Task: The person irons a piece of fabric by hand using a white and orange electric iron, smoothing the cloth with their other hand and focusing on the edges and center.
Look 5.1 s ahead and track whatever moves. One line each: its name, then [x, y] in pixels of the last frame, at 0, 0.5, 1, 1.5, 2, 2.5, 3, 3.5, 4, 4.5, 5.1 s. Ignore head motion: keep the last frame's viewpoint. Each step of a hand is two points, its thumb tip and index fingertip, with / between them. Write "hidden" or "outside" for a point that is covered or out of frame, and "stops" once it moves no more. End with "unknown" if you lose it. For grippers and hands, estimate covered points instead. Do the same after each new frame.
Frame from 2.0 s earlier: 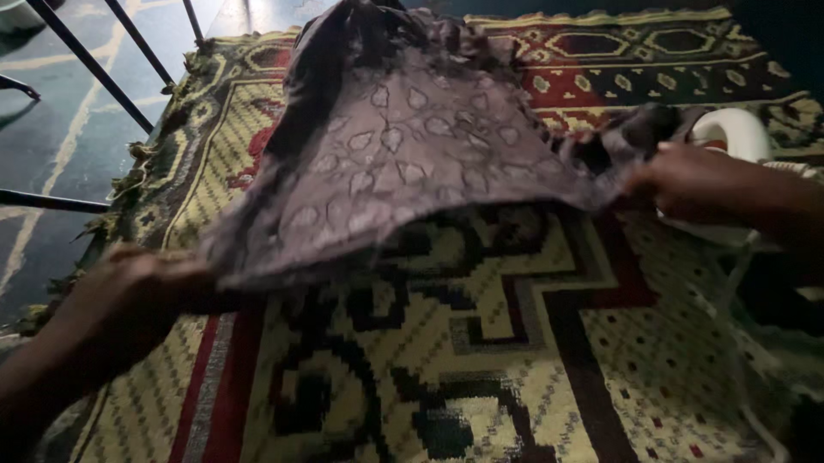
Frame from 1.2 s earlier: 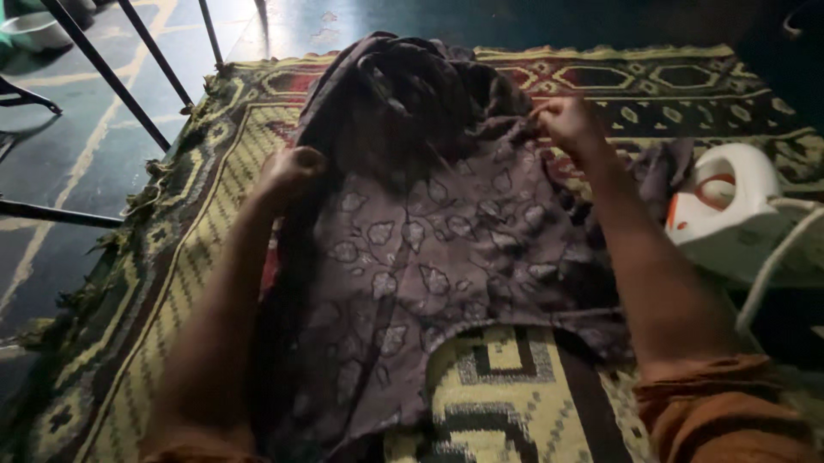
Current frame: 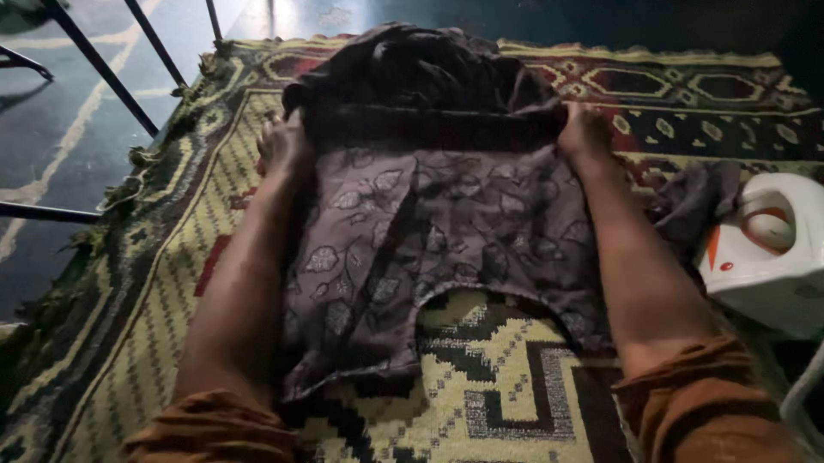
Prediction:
purple leaf-patterned garment: [431, 193] [436, 195] [436, 195] [436, 195] [436, 195] [432, 204] [428, 196] [432, 198] [429, 209] [425, 220] [434, 216]
left hand: [304, 129]/[303, 99] [422, 184]/[422, 155] [295, 154]/[261, 135] [419, 217]/[403, 181] [324, 198]/[299, 162] [278, 400]/[314, 301] [238, 333]/[244, 303] [272, 382]/[273, 331] [126, 329]/[127, 334] [249, 381]/[262, 316] [396, 416]/[433, 360]
right hand: [577, 104]/[575, 94] [395, 172]/[404, 139] [556, 144]/[595, 131] [450, 219]/[460, 184] [452, 241]/[450, 226] [437, 285]/[431, 287] [446, 250]/[442, 253] [441, 255]/[436, 257] [414, 306]/[418, 310] [404, 455]/[330, 400] [611, 360]/[598, 319]

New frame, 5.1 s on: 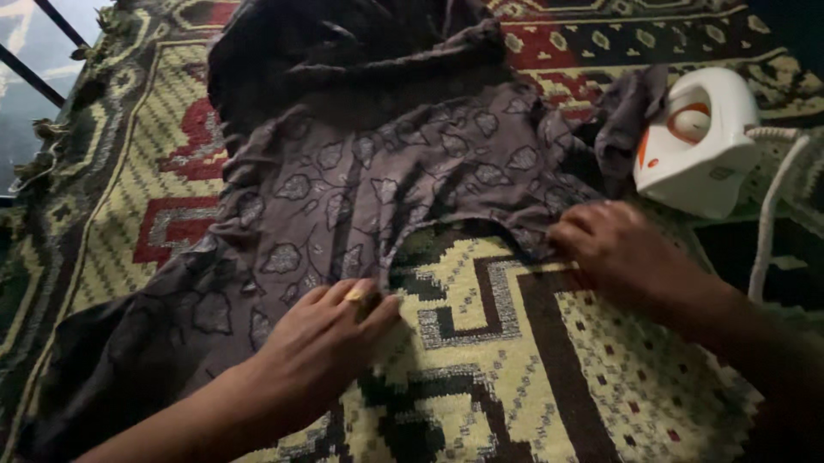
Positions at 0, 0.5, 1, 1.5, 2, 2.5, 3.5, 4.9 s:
purple leaf-patterned garment: [380, 154] [400, 150] [395, 142] [390, 141] [387, 161] [387, 168] [393, 157] [393, 157]
white and orange electric iron: [698, 141] [698, 141] [721, 138] [765, 115] stops
left hand: [365, 354]/[395, 295] [532, 285]/[552, 247] [525, 275]/[539, 249] [531, 272]/[536, 253] [568, 308]/[575, 296] [341, 365]/[362, 315] [283, 159]/[249, 130] [275, 116]/[259, 89]
right hand: [566, 269]/[551, 232] [591, 254]/[596, 231] [708, 107]/[699, 93] [636, 184]/[614, 172] [706, 236]/[698, 242] [557, 340]/[519, 301] [511, 127]/[521, 94] [482, 92]/[495, 63]

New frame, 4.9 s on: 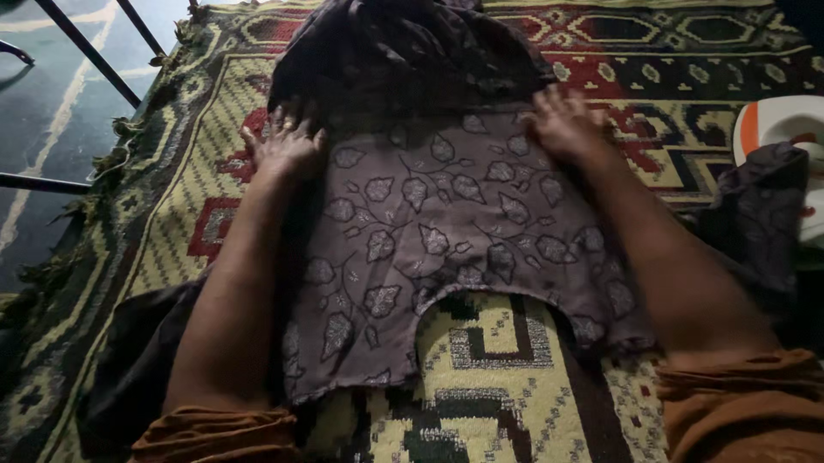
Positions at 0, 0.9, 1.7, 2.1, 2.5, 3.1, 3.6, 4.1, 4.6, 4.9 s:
left hand: [323, 131]/[310, 104] [389, 142]/[364, 113] [321, 123]/[311, 108] [285, 116]/[284, 95] [285, 113]/[284, 96] [406, 136]/[405, 113] [324, 121]/[303, 96] [383, 156]/[370, 126] [422, 195]/[404, 152] [405, 224]/[395, 185]
right hand: [524, 118]/[539, 90] [476, 139]/[500, 107] [548, 118]/[558, 96] [560, 94]/[574, 72] [553, 84]/[559, 77] [411, 139]/[414, 105] [524, 99]/[541, 73] [472, 148]/[485, 118] [459, 190]/[483, 138] [472, 223]/[482, 175]

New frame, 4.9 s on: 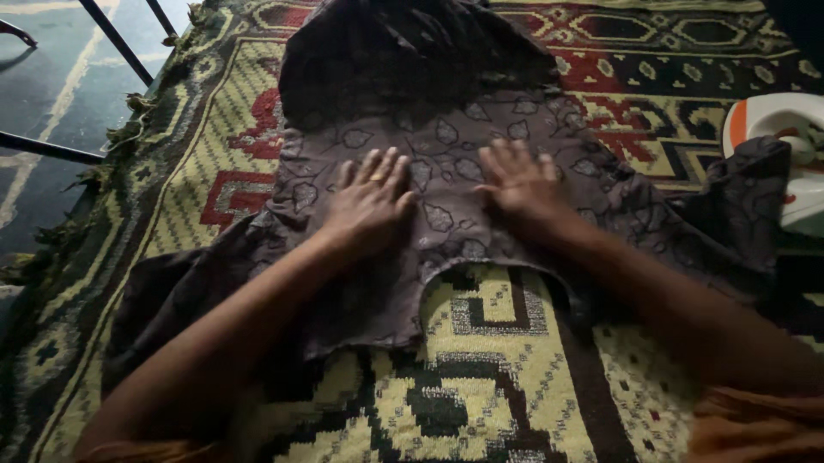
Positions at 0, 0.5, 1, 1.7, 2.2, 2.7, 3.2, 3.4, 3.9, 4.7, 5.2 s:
white and orange electric iron: [785, 149] [785, 149] [785, 149] [809, 133] [668, 142] [637, 182] [632, 200] [627, 229] [633, 266] [626, 259] [663, 292]
left hand: [410, 191]/[401, 154] [406, 270]/[410, 217] [495, 339]/[521, 288] [564, 367]/[590, 318] [566, 367]/[591, 320] [470, 239]/[471, 188] [400, 191]/[384, 154] stops
right hand: [475, 191]/[485, 148] [544, 239]/[551, 177] [722, 91]/[770, 52] [815, 84]/outside [687, 116]/[693, 68] [635, 156]/[627, 104] [627, 170]/[624, 116] [614, 179]/[620, 162] [615, 226]/[604, 175] [603, 216]/[585, 194] [651, 264]/[605, 218]

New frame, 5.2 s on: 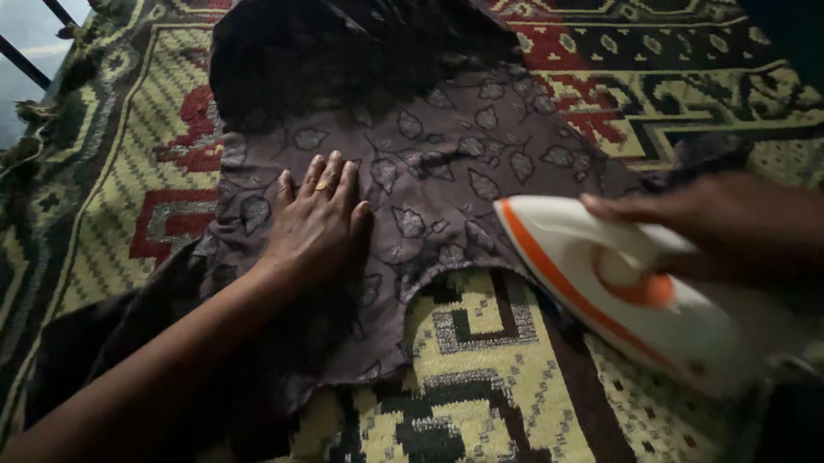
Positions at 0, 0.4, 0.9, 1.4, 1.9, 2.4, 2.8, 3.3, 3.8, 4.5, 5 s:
white and orange electric iron: [637, 286] [620, 271] [596, 236] [567, 192] [567, 152] [590, 176] [533, 109] [600, 226] [537, 122] [596, 207] [508, 105]
left hand: [363, 206]/[344, 163] [361, 205]/[345, 161] [364, 205]/[346, 161] [361, 208]/[345, 164] [363, 206]/[349, 162] [364, 208]/[349, 164] [364, 205]/[350, 161] [366, 206]/[352, 161] [362, 205]/[349, 162] [340, 171]/[315, 133] [336, 150]/[309, 114]
right hand: [632, 266]/[582, 219] [614, 244]/[577, 200] [588, 215]/[546, 173] [561, 167]/[528, 133] [539, 97]/[531, 83] [564, 109]/[579, 141] [517, 65]/[530, 44] [566, 187]/[556, 149] [515, 87]/[521, 68] [579, 176]/[567, 133] [485, 74]/[473, 35]

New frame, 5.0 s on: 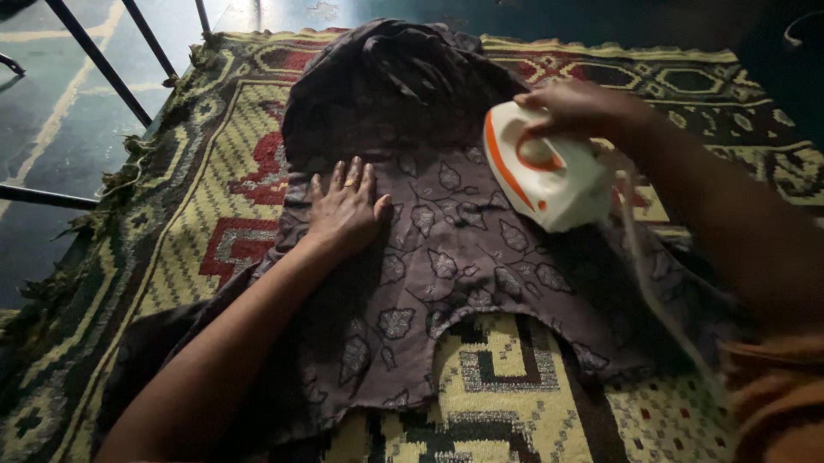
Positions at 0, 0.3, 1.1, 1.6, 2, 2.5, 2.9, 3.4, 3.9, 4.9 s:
white and orange electric iron: [547, 167] [554, 196] [514, 191] [537, 263] [505, 189] [515, 215] [508, 226] [523, 261] [534, 275] [540, 246]
left hand: [386, 196]/[365, 163] [386, 199]/[365, 164] [376, 195]/[350, 165] [355, 236]/[331, 197] stops
right hand: [527, 139]/[518, 105] [531, 169]/[519, 128] [498, 157]/[500, 131] [516, 225]/[520, 184] [486, 157]/[481, 128] [490, 188]/[488, 148] [490, 189]/[504, 169] [502, 228]/[515, 195] [513, 235]/[521, 195] [514, 213]/[502, 167]

